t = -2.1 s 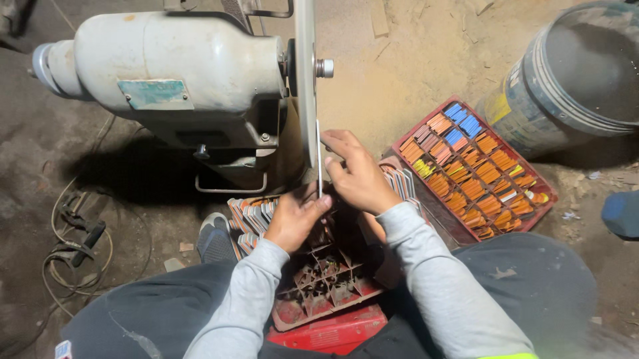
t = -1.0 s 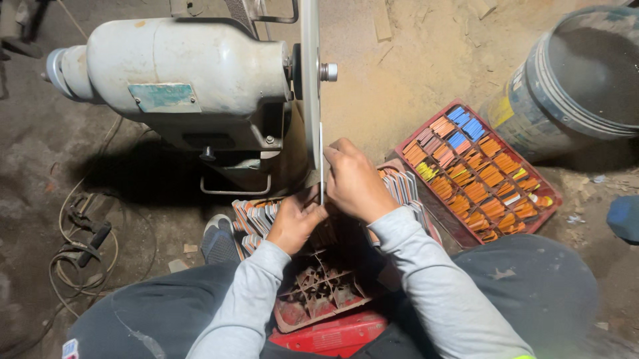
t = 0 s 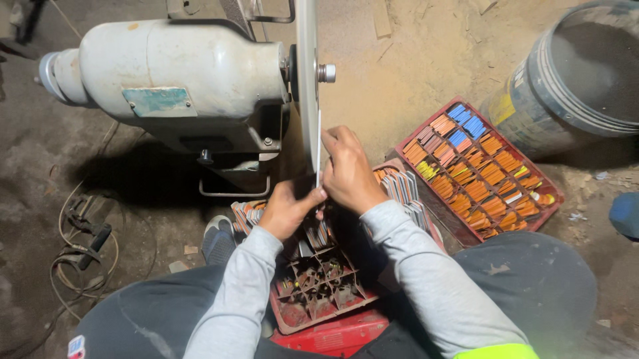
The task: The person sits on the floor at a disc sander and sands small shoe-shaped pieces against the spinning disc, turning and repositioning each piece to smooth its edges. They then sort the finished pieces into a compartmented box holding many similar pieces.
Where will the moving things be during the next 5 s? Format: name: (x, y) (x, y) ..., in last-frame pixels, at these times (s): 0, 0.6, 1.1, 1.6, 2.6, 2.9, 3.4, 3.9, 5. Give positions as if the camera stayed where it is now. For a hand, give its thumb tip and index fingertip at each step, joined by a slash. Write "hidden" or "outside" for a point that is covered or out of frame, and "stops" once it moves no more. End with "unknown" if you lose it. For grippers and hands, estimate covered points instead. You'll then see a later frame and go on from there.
white curved shoe-shaped piece: (319, 155) (328, 192) (319, 149) (317, 180) (318, 145) (316, 170) (330, 210) (328, 198) (318, 200)
left hand: (326, 191)/(326, 188) (322, 236)/(307, 205) (326, 186)/(325, 187) (324, 223)/(328, 215) (325, 184)/(326, 179) (321, 218)/(326, 207) (362, 270)/(343, 246) (346, 235)/(325, 192) (338, 239)/(320, 215)
right hand: (336, 159)/(319, 128) (355, 193)/(335, 181) (334, 157)/(320, 122) (331, 185)/(317, 159) (335, 155)/(320, 122) (332, 182)/(318, 151) (355, 230)/(339, 193) (352, 169)/(343, 157) (344, 197)/(322, 184)

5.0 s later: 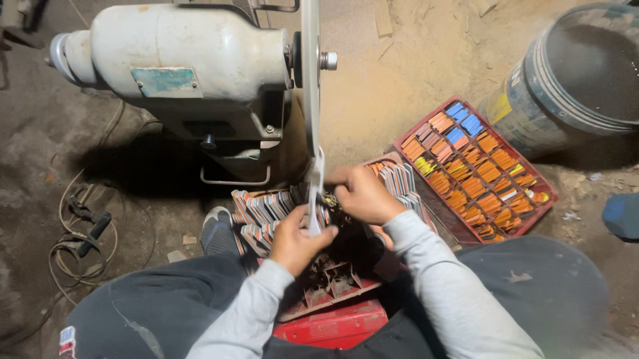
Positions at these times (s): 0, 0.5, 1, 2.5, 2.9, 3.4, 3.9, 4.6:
white curved shoe-shaped piece: (316, 189) (320, 148) (319, 155) (320, 143) (319, 171) (319, 189) (321, 150) (337, 195)
left hand: (335, 228)/(318, 205) (335, 190)/(327, 178) (332, 200)/(327, 187) (335, 187)/(328, 172) (332, 223)/(325, 199) (300, 226)/(284, 190) (339, 194)/(335, 179) (331, 235)/(304, 196)
right hand: (342, 186)/(322, 174) (342, 147)/(323, 129) (339, 159)/(321, 140) (338, 149)/(321, 133) (336, 176)/(320, 163) (341, 205)/(332, 201) (347, 160)/(328, 144) (350, 211)/(329, 178)

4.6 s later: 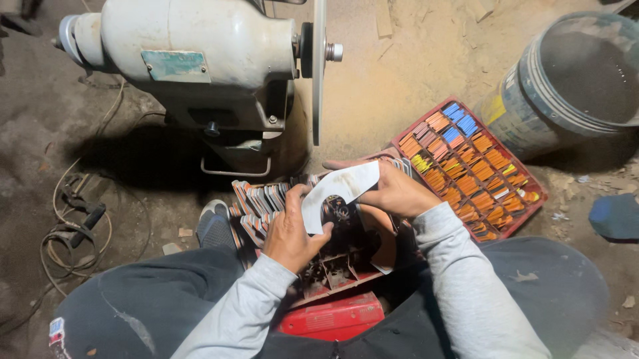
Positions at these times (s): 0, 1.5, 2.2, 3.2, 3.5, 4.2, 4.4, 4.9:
white curved shoe-shaped piece: (337, 186) (322, 130) (310, 193) (369, 207) (361, 214) hidden hidden hidden
small stack of curved pieces: (384, 237) (384, 237) (384, 237) (367, 217) (363, 217) (339, 232) stops
left hand: (330, 225)/(305, 186) (329, 170)/(326, 165) (285, 224)/(283, 188) (343, 221)/(337, 205) (339, 227)/(334, 211) (333, 213)/(332, 203) (312, 204)/(318, 198) (316, 202)/(320, 194)
right hand: (350, 201)/(330, 169) (342, 142)/(326, 116) (350, 202)/(326, 189) (380, 239)/(391, 210) (377, 223)/(387, 203) (343, 251)/(344, 219) (335, 257)/(336, 221) (340, 248)/(339, 220)

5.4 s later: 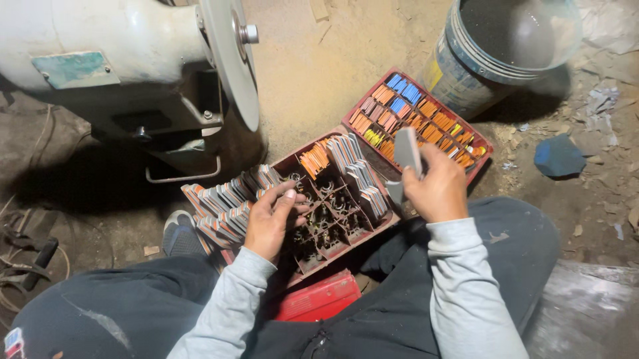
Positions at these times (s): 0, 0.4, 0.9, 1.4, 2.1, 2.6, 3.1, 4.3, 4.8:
small stack of curved pieces: (406, 163) (392, 191) (380, 198) hidden hidden hidden hidden hidden hidden
thick stack of striped shoe-shaped pieces: hidden hidden (276, 202) (276, 202) (276, 202) (274, 201) (274, 201) (273, 176) (260, 190)
left hand: (290, 193)/(295, 183) (276, 191)/(278, 182) (260, 190)/(261, 180) (216, 241)/(195, 207) (234, 233)/(207, 211) (264, 226)/(258, 206) (263, 217)/(261, 202) (271, 201)/(247, 180) (271, 199)/(245, 175)
right hand: (409, 166)/(417, 156) (398, 199)/(396, 177) (393, 199)/(396, 197) (320, 200)/(331, 199) (296, 223)/(295, 179) (274, 222)/(283, 181) (271, 220)/(287, 185) (274, 183)/(292, 170) (263, 194)/(281, 184)

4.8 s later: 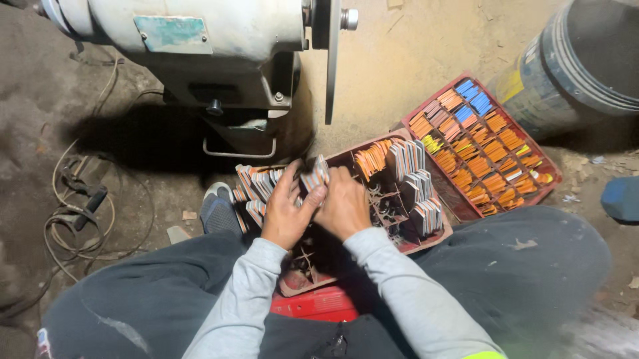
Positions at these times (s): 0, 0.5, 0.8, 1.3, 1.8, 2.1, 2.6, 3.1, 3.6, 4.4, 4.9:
thick stack of striped shoe-shaped pieces: (313, 182) (327, 176) (311, 180) (313, 185) (309, 171) (303, 220) (314, 289) (312, 251) (317, 286) (326, 270) (328, 266)
left hand: (323, 193)/(298, 162) (324, 181)/(313, 163) (314, 181)/(306, 167) (322, 180)/(305, 162) (320, 168)/(306, 164) (303, 201)/(293, 185) (312, 245)/(315, 248) (316, 225)/(311, 208) (312, 254)/(315, 248) (309, 233)/(313, 232) (315, 230)/(320, 228)
right hand: (314, 185)/(333, 178) (319, 185)/(338, 172) (308, 208)/(326, 172) (307, 202)/(324, 165) (307, 200)/(314, 161) (298, 236)/(315, 196) (310, 277)/(320, 263) (313, 266)/(332, 224) (318, 311)/(328, 258) (320, 310)/(325, 241) (321, 309)/(332, 236)

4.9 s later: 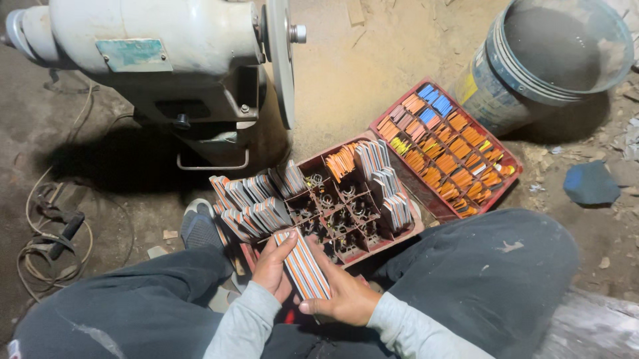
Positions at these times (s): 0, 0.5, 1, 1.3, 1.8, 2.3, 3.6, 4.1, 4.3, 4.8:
thick stack of striped shoe-shaped pieces: (305, 267) (315, 215) (314, 190) (315, 192) (314, 193) (329, 214) stops
gray shoe-shaped piece: hidden hidden (315, 186) (314, 186) (315, 187) (324, 150) (293, 139) (304, 155) (294, 116) (293, 132)
left hand: (292, 234)/(298, 233) (302, 223)/(297, 217) (311, 234)/(305, 227) (312, 235)/(306, 228) (307, 233)/(298, 220) (315, 196)/(302, 160) (302, 182)/(307, 174) (306, 196)/(302, 182) (298, 160)/(298, 156) (300, 175)/(304, 170)
right hand: (300, 309)/(308, 238) (319, 253)/(322, 196) (316, 228)/(313, 179) (314, 230)/(315, 181) (321, 216)/(323, 197) (317, 171)/(324, 144) (306, 153)/(294, 120) (323, 153)/(304, 132) (307, 133)/(294, 91) (301, 150)/(295, 109)

